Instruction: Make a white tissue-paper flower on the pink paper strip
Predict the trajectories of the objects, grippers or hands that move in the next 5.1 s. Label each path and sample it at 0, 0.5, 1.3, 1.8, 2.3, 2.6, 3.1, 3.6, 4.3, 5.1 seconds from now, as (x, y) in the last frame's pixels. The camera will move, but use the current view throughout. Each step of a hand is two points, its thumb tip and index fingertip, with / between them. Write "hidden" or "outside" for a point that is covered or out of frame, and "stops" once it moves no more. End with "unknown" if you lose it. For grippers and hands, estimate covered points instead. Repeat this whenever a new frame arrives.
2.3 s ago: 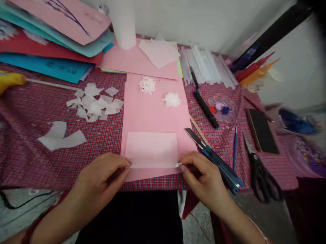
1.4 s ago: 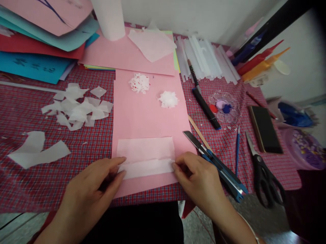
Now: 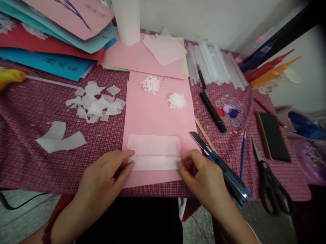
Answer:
white tissue paper sheet: (154, 153) (154, 153) (154, 153) (153, 152) (154, 152) (153, 153) (157, 145) (155, 145) (154, 150) (153, 152)
left hand: (129, 164)/(133, 154) (130, 164)/(133, 154) (125, 162)/(131, 155) (133, 165)/(132, 154) (122, 164)/(131, 155) (127, 170)/(132, 160) (160, 177)/(164, 160) (162, 184)/(164, 160) (158, 206)/(161, 175) (150, 211)/(155, 184)
right hand: (183, 164)/(185, 166) (183, 164)/(184, 163) (183, 165)/(176, 157) (184, 166)/(177, 158) (184, 166)/(177, 158) (184, 167)/(177, 158) (185, 168)/(177, 157) (166, 194)/(164, 167) (168, 192)/(162, 169) (164, 196)/(160, 170)

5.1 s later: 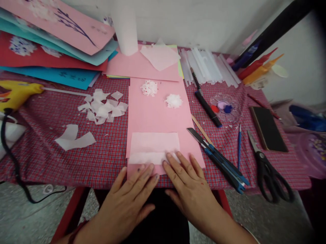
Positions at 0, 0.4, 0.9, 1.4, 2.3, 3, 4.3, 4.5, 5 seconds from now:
white tissue paper sheet: (155, 148) (156, 147) (155, 148) (155, 148) (154, 147) (154, 147) (161, 145) (163, 141) (165, 145)
blue and black utility knife: (218, 159) (218, 159) (218, 159) (218, 159) (218, 159) (218, 159) (202, 154) (198, 158) (196, 164)
left hand: (155, 201)/(158, 177) (158, 201)/(159, 173) (152, 193)/(155, 170) (137, 156)/(132, 162) (137, 156)/(132, 162) (160, 201)/(160, 169) (166, 157)/(162, 159) (167, 157)/(161, 160) (171, 161)/(165, 152)
right hand: (167, 188)/(162, 163) (168, 185)/(162, 163) (178, 185)/(170, 167) (174, 183)/(169, 163) (160, 191)/(156, 167) (165, 186)/(157, 165) (215, 167)/(208, 151) (212, 168)/(203, 154) (209, 170)/(196, 157)

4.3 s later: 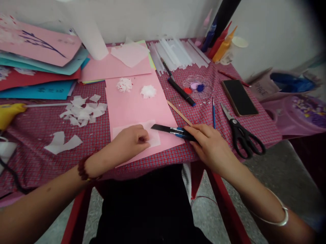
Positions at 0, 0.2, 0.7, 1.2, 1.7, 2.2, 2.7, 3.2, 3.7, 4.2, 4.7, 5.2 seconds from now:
white tissue paper sheet: (143, 133) (143, 129) (146, 132) (127, 127) (130, 128) (128, 127) (126, 128) (147, 129) (142, 130) (142, 133) (139, 135) (146, 135)
blue and black utility knife: (181, 133) (178, 138) (177, 143) (175, 143) (174, 146) (179, 149) (172, 147) (174, 144) (170, 144) (167, 150) (172, 150) (165, 145)
left hand: (148, 142)/(145, 145) (149, 142)/(144, 145) (153, 145)/(148, 139) (162, 144)/(157, 140) (161, 142)/(157, 142) (161, 140)/(157, 142) (161, 138)/(159, 140) (145, 151)/(155, 140) (137, 167)/(150, 142) (139, 169)/(150, 142) (131, 154)/(142, 127) (142, 145)/(151, 128)
right hand: (193, 141)/(185, 129) (191, 143)/(180, 132) (188, 145)/(175, 137) (188, 146)/(174, 137) (190, 151)/(176, 141) (195, 157)/(182, 146) (189, 154)/(175, 144) (187, 149)/(177, 140) (184, 149)/(172, 141) (182, 158)/(170, 146) (186, 160)/(178, 148) (180, 150)/(171, 142)

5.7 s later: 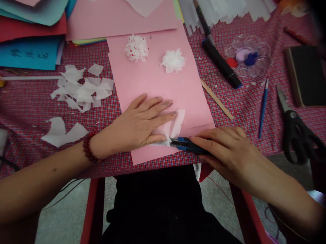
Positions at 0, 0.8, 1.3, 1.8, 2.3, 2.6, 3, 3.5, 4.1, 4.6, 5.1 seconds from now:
white tissue paper sheet: (168, 127) (160, 131) (160, 126) (155, 130) (158, 128) (157, 128) stops
blue and black utility knife: (183, 144) (196, 153) (187, 144) (169, 142) (169, 149) (172, 148) (172, 146) (163, 148) (215, 135) (216, 121) (220, 125)
narrow white tissue strip: hidden hidden hidden hidden hidden hidden hidden hidden hidden (137, 133) (87, 131)
left hand: (167, 139)/(175, 115) (155, 125)/(170, 111) (154, 132)/(163, 112) (157, 134)/(164, 113) (158, 132)/(166, 112) (157, 133)/(165, 111) (155, 137)/(168, 115) (156, 134)/(169, 115) (145, 112)/(153, 107) (142, 128)/(135, 134) (31, 121)/(44, 115)
right hand: (202, 152)/(191, 141) (215, 163)/(205, 150) (207, 153)/(195, 141) (189, 146)/(174, 138) (190, 157)/(176, 147) (192, 155)/(179, 146) (190, 154)/(178, 144) (174, 151)/(163, 141) (224, 152)/(221, 136) (223, 137)/(222, 121) (226, 141)/(226, 120)

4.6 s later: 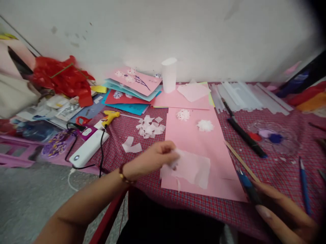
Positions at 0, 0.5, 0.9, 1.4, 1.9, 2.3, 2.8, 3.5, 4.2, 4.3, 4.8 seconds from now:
white tissue paper sheet: (188, 168) (188, 168) (188, 168) (187, 164) (190, 167) (191, 165) (191, 167) (192, 167) (191, 167) (191, 166) (195, 166)
blue and black utility knife: (246, 183) (245, 184) (255, 181) (267, 191) stops
narrow white tissue strip: (171, 163) (142, 148) (125, 140) stops
left hand: (181, 157)/(175, 160) (133, 135)/(136, 134) (168, 176)/(181, 172) (175, 164)/(175, 167) (168, 173)/(176, 168) (171, 165)/(173, 168) (173, 163)/(166, 167) (175, 162)/(167, 167) (174, 162)/(169, 162) (173, 162)/(176, 150) (173, 165)/(189, 171)
right hand: (256, 206)/(253, 186) (253, 203)/(252, 182) (268, 199)/(265, 181) (199, 184)/(193, 164) (215, 185)/(207, 180) (217, 180)/(214, 183) (214, 177)/(218, 188) (215, 178)/(218, 187) (214, 179)/(218, 181) (215, 180)/(218, 173) (221, 184)/(214, 171)

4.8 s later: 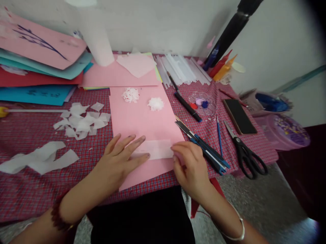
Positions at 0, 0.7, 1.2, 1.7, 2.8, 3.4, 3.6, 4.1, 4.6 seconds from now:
white tissue paper sheet: (153, 150) (148, 149) (162, 149) (165, 150) (151, 154) (151, 155) (152, 156) (150, 153) (151, 153)
blue and black utility knife: (203, 146) (203, 146) (200, 143) (197, 145) (174, 150) (170, 151) (170, 151) (168, 161) (170, 162)
left hand: (130, 159)/(147, 157) (124, 178)/(127, 160) (157, 149)/(158, 148) (167, 149)/(165, 153) (128, 162)/(133, 149) (131, 159)/(126, 165) (130, 161)/(126, 165) (126, 158)/(127, 158) (135, 196)/(131, 169)
right hand: (175, 157)/(169, 149) (157, 184)/(153, 160) (206, 160)/(205, 145) (208, 158)/(203, 141) (191, 158)/(179, 147) (187, 158)/(175, 147) (187, 158)/(176, 147) (186, 167)/(173, 157) (188, 168)/(175, 158)

